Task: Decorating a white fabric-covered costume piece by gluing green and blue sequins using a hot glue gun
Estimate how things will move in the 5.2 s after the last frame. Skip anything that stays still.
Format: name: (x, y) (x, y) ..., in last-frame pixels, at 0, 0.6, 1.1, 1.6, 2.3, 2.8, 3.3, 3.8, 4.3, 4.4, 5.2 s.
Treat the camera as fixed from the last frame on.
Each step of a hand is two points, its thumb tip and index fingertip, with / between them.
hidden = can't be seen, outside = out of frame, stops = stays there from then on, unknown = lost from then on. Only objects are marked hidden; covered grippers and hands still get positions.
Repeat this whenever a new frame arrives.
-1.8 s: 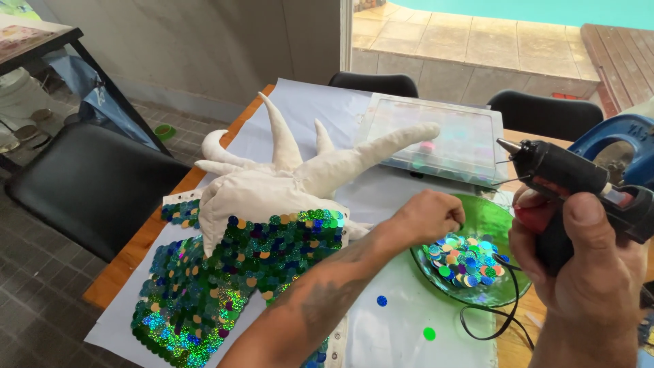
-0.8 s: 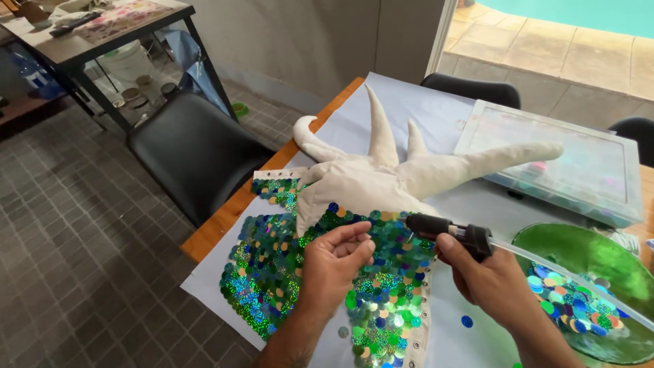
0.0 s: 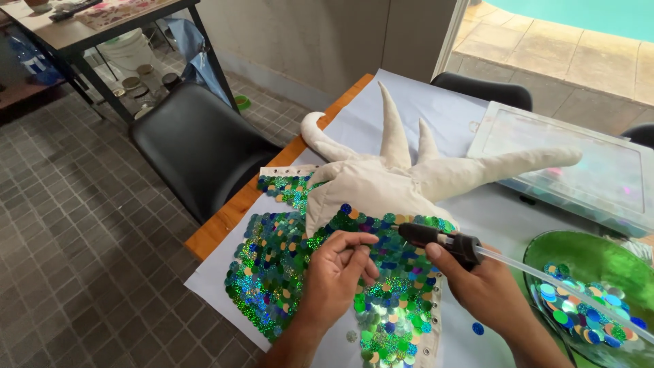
black hot glue gun: (441, 242) (424, 224) (420, 223) (436, 223) (456, 230) (497, 240) (604, 252) (634, 248) outside outside outside
dark green sequin: (372, 246) (372, 235) (374, 226) (376, 220) (379, 216) (378, 216) (377, 215) (377, 210) (379, 215) stops
left hand: (367, 247)/(377, 240) (368, 238)/(366, 236) (371, 230)/(356, 223) (372, 223)/(348, 229) (376, 218)/(352, 225) (374, 218)/(351, 226) (377, 219)/(380, 160) (374, 212)/(379, 159) (532, 291)/(533, 274) (557, 280)/(565, 280) (533, 264)/(542, 263)
right hand: (431, 246)/(447, 281) (408, 229)/(432, 253) (408, 233)/(438, 264) (425, 228)/(450, 256) (446, 234)/(461, 266) (490, 247)/(477, 264) (613, 274)/(590, 235) outside/(618, 246) outside outside outside

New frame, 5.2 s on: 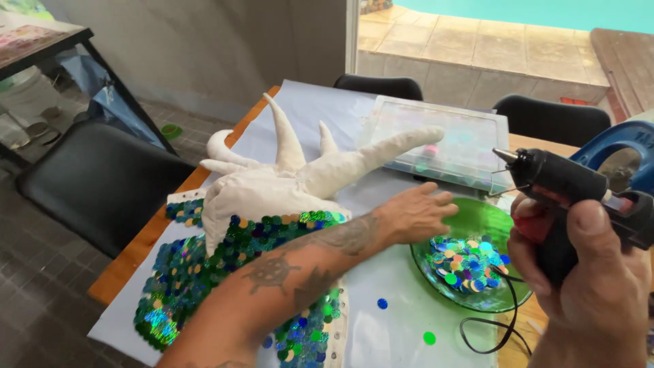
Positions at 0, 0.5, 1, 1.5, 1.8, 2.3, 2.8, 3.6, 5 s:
black hot glue gun: (567, 186) (538, 193) (485, 184) (446, 209) (419, 215) (336, 238) (308, 229) (289, 222) (352, 216)
green sequin: hidden hidden hidden (381, 307) (353, 291) (276, 279) (249, 254) (253, 228) (257, 223)
left hand: (427, 236)/(435, 234) (447, 229)/(439, 239) (452, 243)/(467, 239) (378, 308)/(382, 301) (349, 288)/(354, 289) (273, 278)/(271, 270) (239, 255)/(237, 243) (249, 234)/(251, 226) (257, 227)/(229, 232)
right hand: (585, 211)/(541, 186) (550, 212)/(513, 195) (492, 199)/(483, 188) (441, 219)/(438, 216) (412, 223)/(406, 232) (326, 245)/(341, 262) (300, 233)/(311, 259) (274, 225)/(309, 248) (347, 222)/(342, 245)

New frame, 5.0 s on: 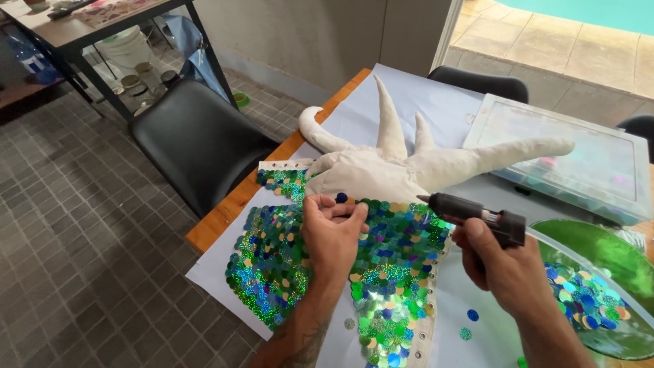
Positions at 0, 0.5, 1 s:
black hot glue gun: (476, 216) (542, 225) (604, 232)
left hand: (364, 207)/(336, 206) (365, 205)/(333, 202) (434, 266)/(429, 264)
right hand: (472, 221)/(454, 243) (540, 230)/(515, 231) (603, 245)/(576, 229)

